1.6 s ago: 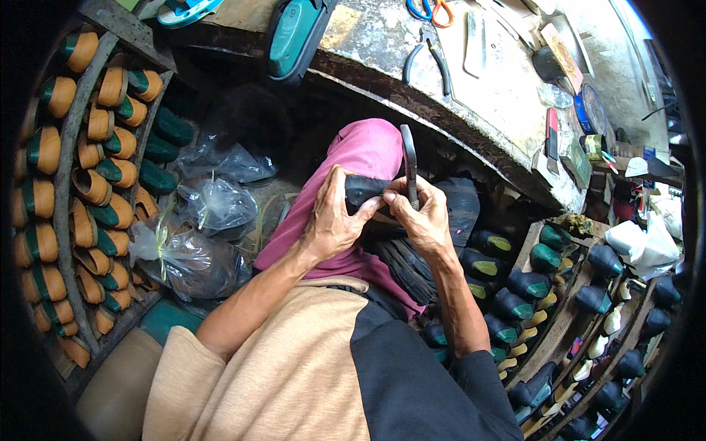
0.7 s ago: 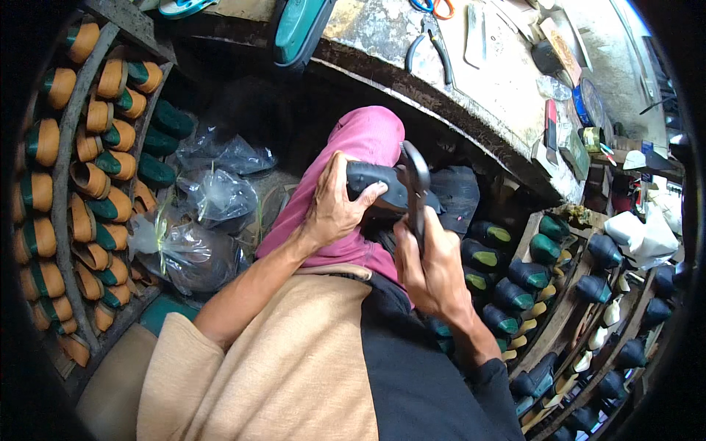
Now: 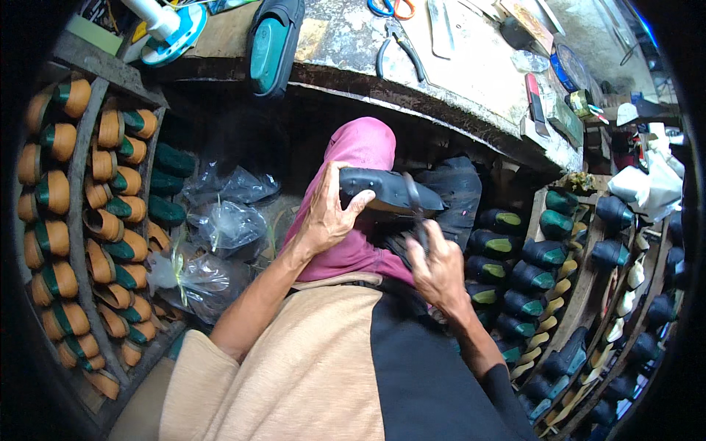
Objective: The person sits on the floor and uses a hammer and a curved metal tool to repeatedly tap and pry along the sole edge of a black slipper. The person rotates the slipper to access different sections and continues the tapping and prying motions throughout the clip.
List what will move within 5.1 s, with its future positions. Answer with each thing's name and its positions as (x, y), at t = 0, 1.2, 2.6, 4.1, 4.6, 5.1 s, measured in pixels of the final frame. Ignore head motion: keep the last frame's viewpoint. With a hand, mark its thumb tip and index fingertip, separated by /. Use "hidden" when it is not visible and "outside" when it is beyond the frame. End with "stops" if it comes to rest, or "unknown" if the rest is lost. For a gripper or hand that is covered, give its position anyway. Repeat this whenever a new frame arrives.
black slipper on green last: (388, 191) (392, 189) (398, 178) (399, 177) (399, 185) (410, 206)
curved metal lasting pliers: (416, 209) (415, 245) (384, 226) (385, 214) (396, 222) (413, 262)
left hand: (372, 194)/(352, 164) (354, 175)/(357, 156) (366, 169)/(356, 162) (365, 163)/(353, 168) (353, 196)/(358, 197) (376, 217)/(400, 225)
right hand: (413, 249)/(421, 240) (423, 271)/(440, 257) (391, 250)/(398, 245) (382, 237)/(394, 245) (414, 248)/(424, 249) (413, 289)/(424, 288)

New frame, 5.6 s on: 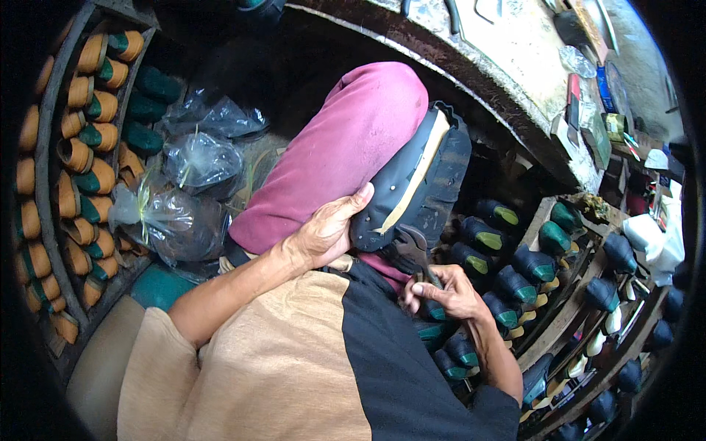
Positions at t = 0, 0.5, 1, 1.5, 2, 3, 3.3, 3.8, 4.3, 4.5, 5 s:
black slipper on green last: (408, 180) (414, 192) (421, 194) (415, 189) (415, 190) (414, 184) (422, 189) (427, 195) (427, 194) (430, 194) (413, 170)
curved metal lasting pliers: (415, 258) (419, 243) (416, 247) (411, 245) (428, 249) (416, 244) (415, 243) (414, 249) (408, 253) (404, 253) (431, 229)
left hand: (364, 186)/(394, 194) (370, 208)/(394, 208) (379, 217)/(391, 216) (378, 212)/(390, 214) (375, 201)/(400, 210) (386, 206)/(394, 204) (385, 210)/(389, 207) (388, 218)/(383, 214) (396, 221)/(390, 216) (397, 219)/(387, 214) (395, 197)/(386, 191)
right hand: (418, 285)/(417, 291) (434, 262)/(436, 244) (409, 266)/(424, 270) (405, 266)/(418, 269) (420, 268)/(428, 285) (409, 263)/(424, 280) (408, 265)/(431, 276) (408, 272)/(429, 283) (400, 269)/(405, 290) (394, 265)/(390, 287) (421, 249)/(414, 279)

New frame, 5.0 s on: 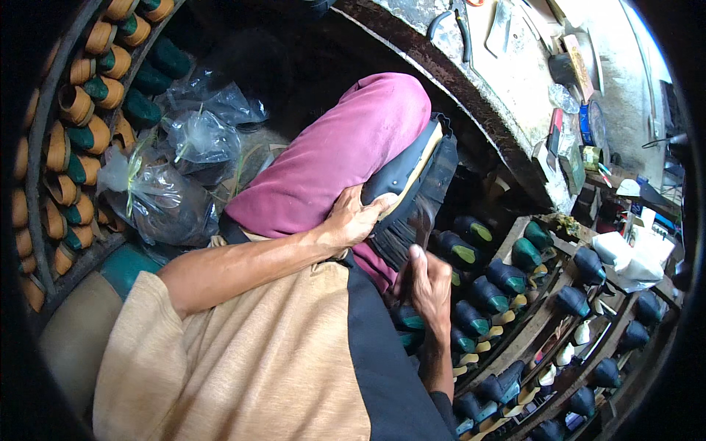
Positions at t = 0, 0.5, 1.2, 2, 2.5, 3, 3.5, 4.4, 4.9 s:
black slipper on green last: (408, 176) (415, 169) (402, 174) (404, 174) (410, 181) (409, 183) (410, 180) (403, 173) (402, 147)
curved metal lasting pliers: (422, 228) (385, 204) (531, 87) (528, 85) (428, 173) (414, 176) (398, 205) (492, 161) (542, 122)
left hand: (390, 198)/(380, 193) (390, 206)/(385, 195) (386, 204)/(383, 200) (391, 205)/(372, 195) (384, 207)/(383, 206) (390, 217)/(383, 211) (393, 204)/(379, 190) (391, 200)/(388, 195) (349, 155)/(356, 114)
right hand: (413, 246)/(403, 275) (393, 223)/(409, 237) (511, 99)/(512, 100) (503, 98)/(502, 105) (397, 192)/(397, 194) (390, 196)/(392, 194) (387, 219)/(383, 235) (464, 179)/(461, 189) (523, 130)/(539, 129)

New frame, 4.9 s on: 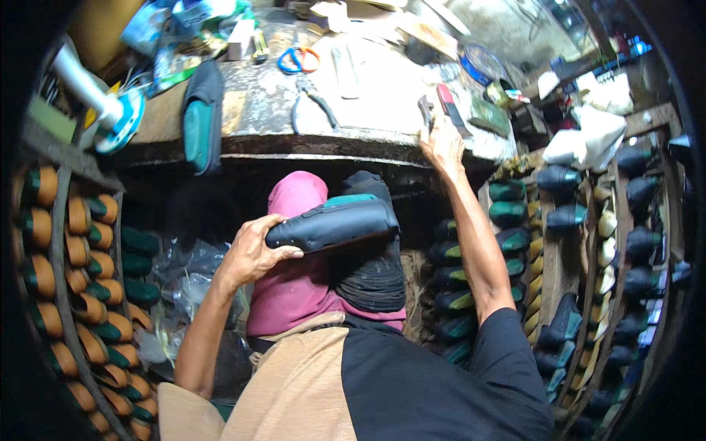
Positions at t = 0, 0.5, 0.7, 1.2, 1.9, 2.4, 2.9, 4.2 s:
black slipper on green last: (333, 225) (331, 214) (331, 214) (323, 216) (310, 222) (317, 215) (312, 222) (308, 234)
wooden-handled hammer: hidden hidden hidden (442, 221) (335, 200) (302, 212) (332, 178) (381, 245)
left hand: (300, 256)/(288, 224) (296, 243)/(295, 207) (299, 246)/(292, 211) (299, 244)/(295, 210) (296, 246)/(287, 218) (295, 244)/(285, 214) (294, 246)/(282, 218) (320, 271)/(304, 230)
right hand: (423, 128)/(435, 116) (386, 185)/(391, 187) (382, 180)/(386, 185) (436, 245)/(428, 254) (353, 228)/(369, 226) (324, 231)/(346, 223) (347, 218)/(363, 218) (380, 279)/(372, 261)

